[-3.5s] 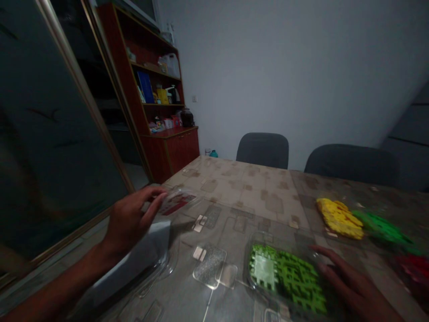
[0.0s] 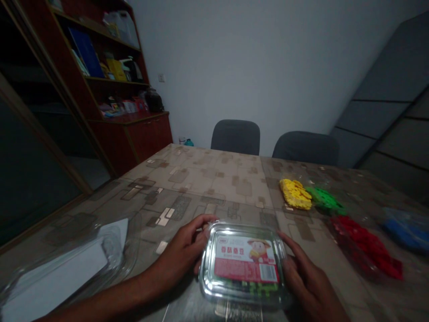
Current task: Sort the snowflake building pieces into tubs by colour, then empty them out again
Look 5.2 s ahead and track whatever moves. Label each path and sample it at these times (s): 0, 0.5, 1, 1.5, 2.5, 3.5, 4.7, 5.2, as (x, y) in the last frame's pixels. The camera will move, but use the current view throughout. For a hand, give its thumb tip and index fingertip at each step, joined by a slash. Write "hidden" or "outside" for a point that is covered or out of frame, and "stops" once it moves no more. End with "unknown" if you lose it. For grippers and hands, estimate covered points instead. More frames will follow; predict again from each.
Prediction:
clear tub of lime green pieces: (244, 276) (245, 276) (249, 284) (250, 284) (249, 282) (249, 286) (253, 293) (251, 292)
clear lid with pink-red label: (244, 262) (243, 265) (248, 274) (251, 273) (250, 270) (251, 277) stops
left hand: (215, 229)/(219, 222) (212, 235)/(214, 226) (219, 246)/(218, 239) (221, 242)/(220, 242) (222, 242)/(213, 247) (220, 248)/(213, 256) (229, 304)/(228, 246) (224, 304)/(216, 239)
right hand: (283, 257)/(275, 234) (282, 261)/(274, 235) (281, 249)/(268, 239) (275, 239)/(263, 247) (274, 233)/(267, 248) (267, 233)/(272, 251) (283, 283)/(281, 263) unknown

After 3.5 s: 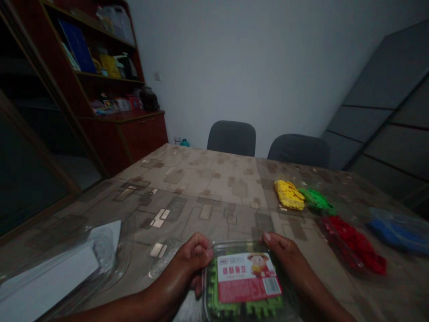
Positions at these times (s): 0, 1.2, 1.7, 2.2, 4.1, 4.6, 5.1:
clear tub of lime green pieces: (245, 285) (249, 293) (247, 291) (255, 282) hidden hidden outside
clear lid with pink-red label: (247, 276) (249, 281) (248, 280) (256, 273) hidden hidden outside
left hand: (216, 248)/(209, 257) (225, 304)/(224, 247) (220, 304)/(212, 240) (223, 249)/(223, 228) (225, 266)/(247, 242) (233, 272)/(258, 249) (227, 271)/(254, 252)
right hand: (262, 233)/(267, 251) (277, 282)/(275, 262) unknown

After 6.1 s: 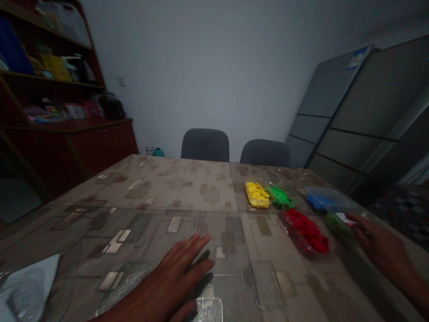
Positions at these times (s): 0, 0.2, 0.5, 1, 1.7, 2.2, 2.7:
clear tub of red pieces: (305, 233) (305, 233) (291, 233) (222, 268) (210, 266) (201, 267) (200, 268)
left hand: (188, 301)/(213, 267) (191, 315)/(219, 280) (187, 313)/(213, 287) (177, 303)/(207, 288) (177, 295)/(200, 291) (173, 302)/(194, 296) (171, 304)/(198, 288)
right hand: (354, 225)/(346, 218) (321, 225)/(317, 222) (309, 230)/(297, 219) (233, 239)/(222, 231) (230, 243)/(222, 240) (220, 278)/(209, 270) (220, 262)/(218, 266)

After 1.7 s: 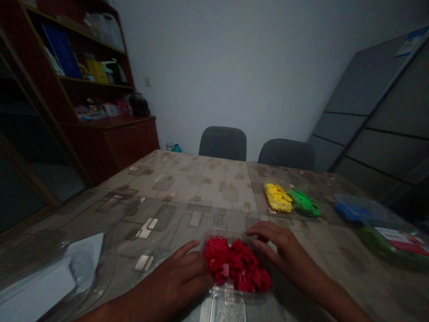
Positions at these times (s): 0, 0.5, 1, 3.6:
clear tub of red pieces: (236, 265) (228, 264) (227, 264) hidden
clear lid with dark red cartoon label: (35, 291) (35, 291) (35, 291) (186, 275)
left hand: (203, 287)/(226, 287) (203, 293)/(222, 291) (199, 295)/(224, 284) (190, 243)/(199, 219)
right hand: (253, 244)/(245, 240) (244, 277)/(233, 268) (243, 262)/(241, 265) unknown

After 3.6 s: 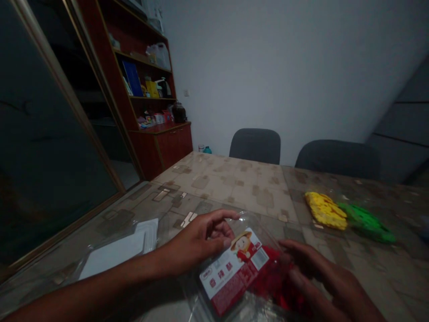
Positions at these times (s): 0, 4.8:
clear lid with dark red cartoon label: (233, 271) (123, 259)
left hand: (235, 241)/(240, 219) (121, 222)/(128, 212)

